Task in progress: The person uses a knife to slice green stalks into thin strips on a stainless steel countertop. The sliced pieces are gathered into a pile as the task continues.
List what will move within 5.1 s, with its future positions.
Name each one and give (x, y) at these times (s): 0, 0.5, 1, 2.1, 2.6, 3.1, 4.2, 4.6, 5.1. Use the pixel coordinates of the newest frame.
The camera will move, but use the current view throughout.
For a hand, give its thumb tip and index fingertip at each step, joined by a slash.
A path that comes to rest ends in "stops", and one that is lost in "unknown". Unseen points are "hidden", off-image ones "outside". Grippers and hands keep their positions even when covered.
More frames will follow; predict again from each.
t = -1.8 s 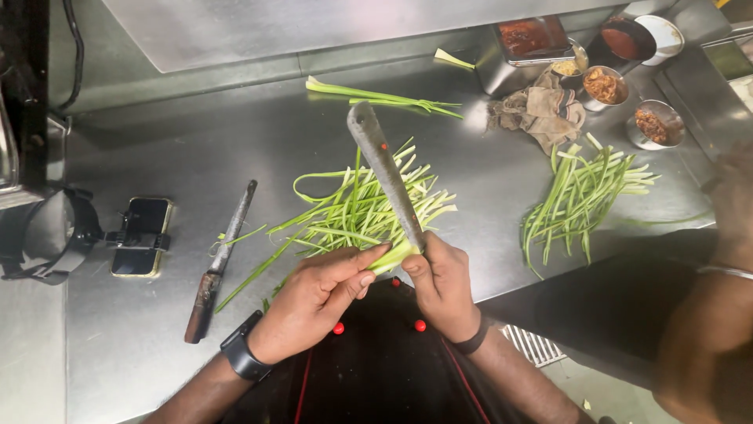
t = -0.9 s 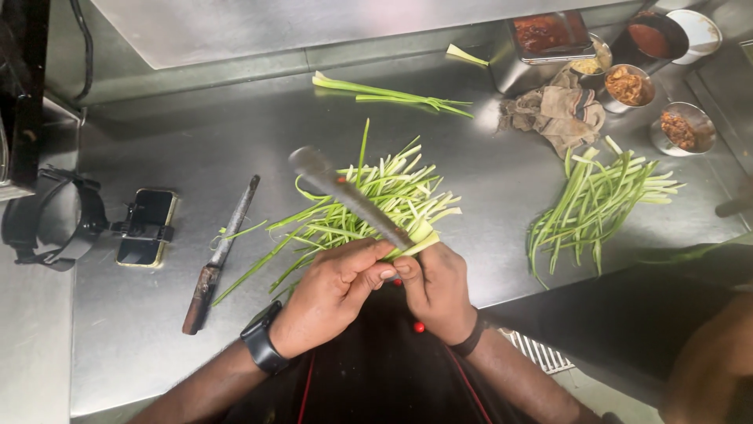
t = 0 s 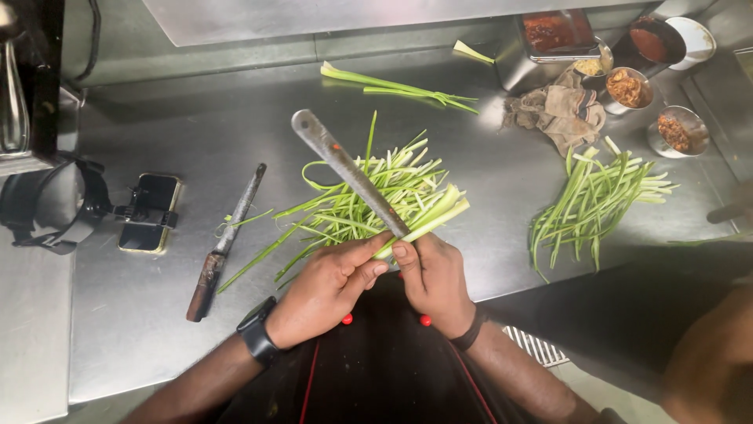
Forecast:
long steel knife: (366, 188) (369, 189) (387, 164) (331, 190) (338, 185) (329, 196) (487, 142) (487, 164) (440, 192)
green onion stalk: (421, 227) (426, 229) (408, 236) (375, 232) (369, 243) (357, 263) hidden hidden hidden
green onion stalk: hidden hidden hidden hidden hidden hidden (411, 215) (399, 207) (419, 254)
left hand: (384, 267)/(396, 224) (376, 270)/(394, 237) (362, 277)/(380, 239) (322, 277)/(348, 246) (331, 278)/(354, 249) (331, 203)/(358, 223) (390, 201)/(389, 197) (391, 225)/(391, 211) (396, 276)/(413, 239)
right hand: (397, 243)/(399, 242) (389, 249)/(393, 241) (381, 250)/(395, 233) (342, 257)/(359, 261) (359, 253)/(366, 265) (376, 243)/(375, 270) (476, 202)/(468, 221) (472, 224)/(466, 237) (431, 259)/(442, 231)

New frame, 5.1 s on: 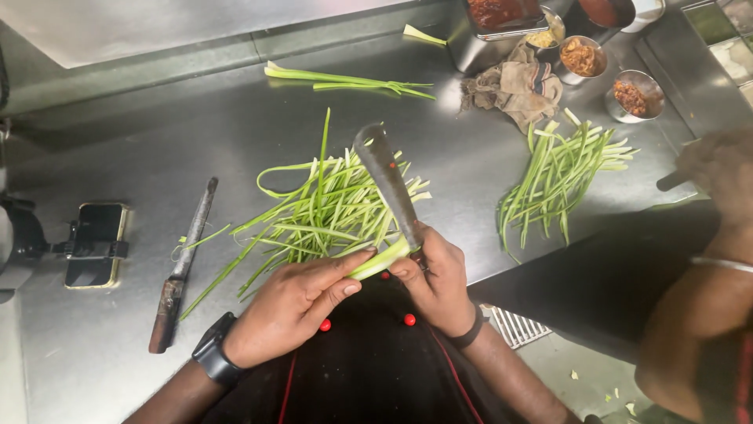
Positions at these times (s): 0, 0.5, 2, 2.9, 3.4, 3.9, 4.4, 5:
long steel knife: (394, 192) (385, 200) (331, 228) (321, 219) (306, 229) (302, 233) (314, 217) (302, 234)
green onion stalk: (379, 261) (379, 261) (393, 235) (397, 219) (394, 222) (379, 231) (364, 245) (342, 272)
left hand: (356, 289)/(371, 247) (357, 287)/(372, 252) (353, 287)/(359, 248) (358, 275)/(366, 255) (349, 273)/(360, 273) (344, 274)/(351, 278) (341, 277)/(357, 250) (324, 275)/(348, 251)
right hand: (391, 265)/(403, 232) (388, 264)/(390, 237) (376, 254)/(372, 250) (372, 249)/(373, 247) (358, 258)/(361, 246) (352, 260)/(358, 255) (357, 255)/(361, 246) (357, 256)/(352, 260)

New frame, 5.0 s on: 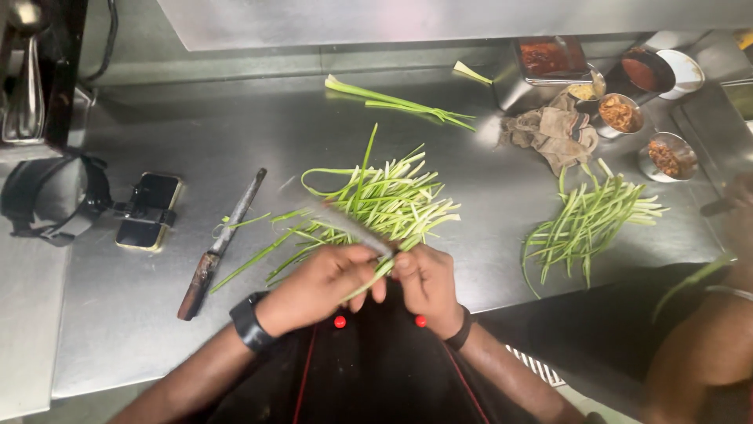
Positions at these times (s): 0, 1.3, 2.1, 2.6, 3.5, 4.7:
long steel knife: (353, 228) (521, 180) (397, 200) (346, 234) (343, 214) (325, 221)
green onion stalk: hidden (411, 234) (392, 269) (392, 268) (409, 244) (392, 241)
left hand: (368, 268)/(389, 252) (365, 257)/(368, 263) (367, 291)/(386, 262) (367, 292)/(387, 266) (370, 275)/(381, 257) (357, 276)/(368, 263)
right hand: (401, 256)/(392, 261) (493, 238)/(480, 254) (399, 274)/(410, 246) (378, 276)/(382, 261) (377, 262)/(380, 261) (366, 265)/(371, 260)

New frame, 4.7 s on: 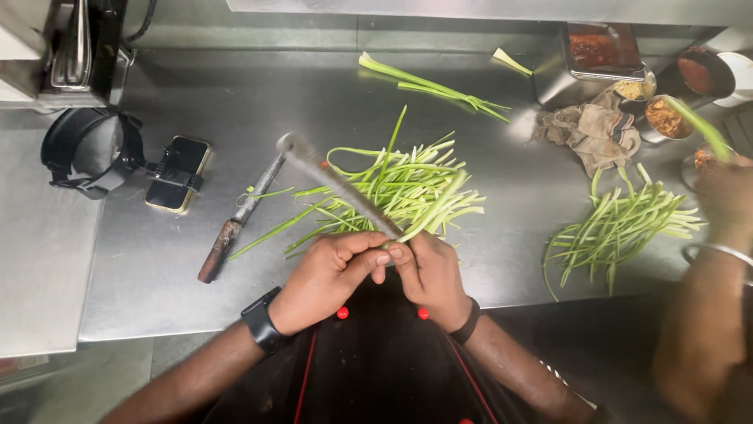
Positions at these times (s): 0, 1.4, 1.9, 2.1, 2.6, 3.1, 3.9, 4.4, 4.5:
long steel knife: (353, 198) (366, 184) (359, 184) (315, 271) (552, 202) (590, 211) (544, 230) (507, 197) (497, 198)
green onion stalk: (421, 223) (394, 240) (428, 195) (426, 181) hidden hidden hidden hidden hidden
left hand: (384, 256)/(395, 243) (371, 236)/(389, 243) (441, 167)/(459, 163) (442, 155)/(453, 156) (420, 173)/(409, 169) (423, 163)/(404, 144) (393, 92)/(390, 84) (407, 103)/(406, 83) (409, 99)/(409, 81)
right hand: (393, 245)/(397, 241) (397, 240)/(401, 256) (399, 242)/(400, 257) (389, 284)/(399, 280) (546, 249)/(523, 267) (577, 255)/(552, 281) (532, 269)/(508, 282) (514, 239)/(502, 259) (510, 242)/(501, 262)

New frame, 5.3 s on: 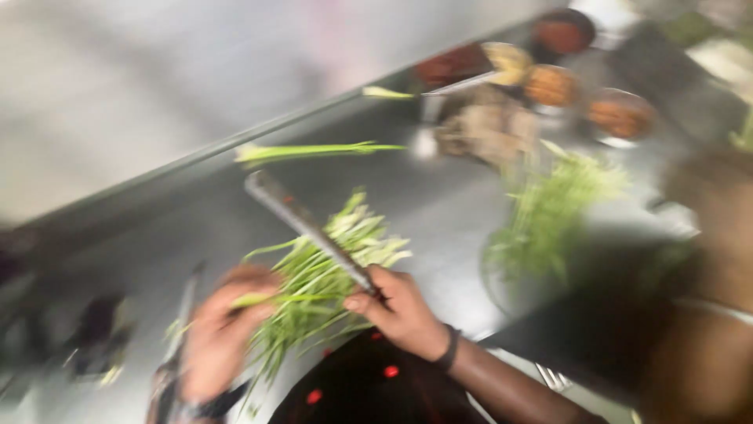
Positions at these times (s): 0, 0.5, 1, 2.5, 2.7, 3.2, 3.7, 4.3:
long steel knife: (320, 239) (268, 267) (174, 353) (174, 329) (185, 311) (160, 354) (195, 324) (153, 395)
green onion stalk: (277, 299) (279, 326) (273, 354) (271, 331) (276, 322) (273, 319) (266, 349) (272, 307)
left hand: (266, 314)/(267, 303) (242, 357)/(255, 324) (228, 392)/(245, 368) (206, 401)/(220, 383) (210, 401)/(229, 370) (215, 400)/(231, 400) (236, 324)/(268, 304) (263, 222)/(273, 210)
right hand: (349, 302)/(365, 300) (282, 345)/(294, 324) (225, 391)/(249, 356) (219, 384)/(239, 372) (222, 376)/(242, 359) (214, 389)/(239, 380) (243, 372)/(262, 386) (240, 392)/(266, 382)

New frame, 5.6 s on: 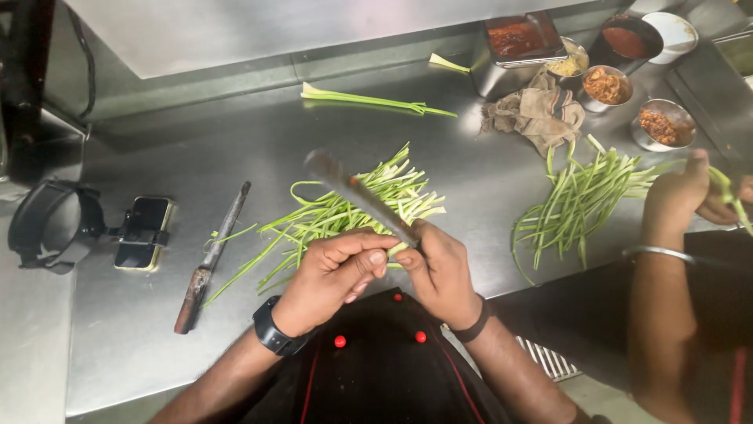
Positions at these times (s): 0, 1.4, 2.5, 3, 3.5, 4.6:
long steel knife: (374, 206) (285, 219) (439, 222) (460, 177) (435, 174) (418, 189)
green onion stalk: (397, 250) (292, 288) hidden hidden hidden hidden
green onion stalk: hidden hidden hidden (327, 190) (445, 226) (431, 242)
left hand: (380, 256)/(397, 242) (259, 243)/(289, 248) (346, 184)/(332, 200) (333, 187)/(321, 188) (435, 238)/(440, 227) (415, 258)/(425, 243)
right hand: (398, 251)/(410, 241) (312, 273)/(312, 293) (454, 275)/(444, 304) (469, 228)/(453, 254) (460, 228)/(456, 215) (430, 245)/(421, 242)

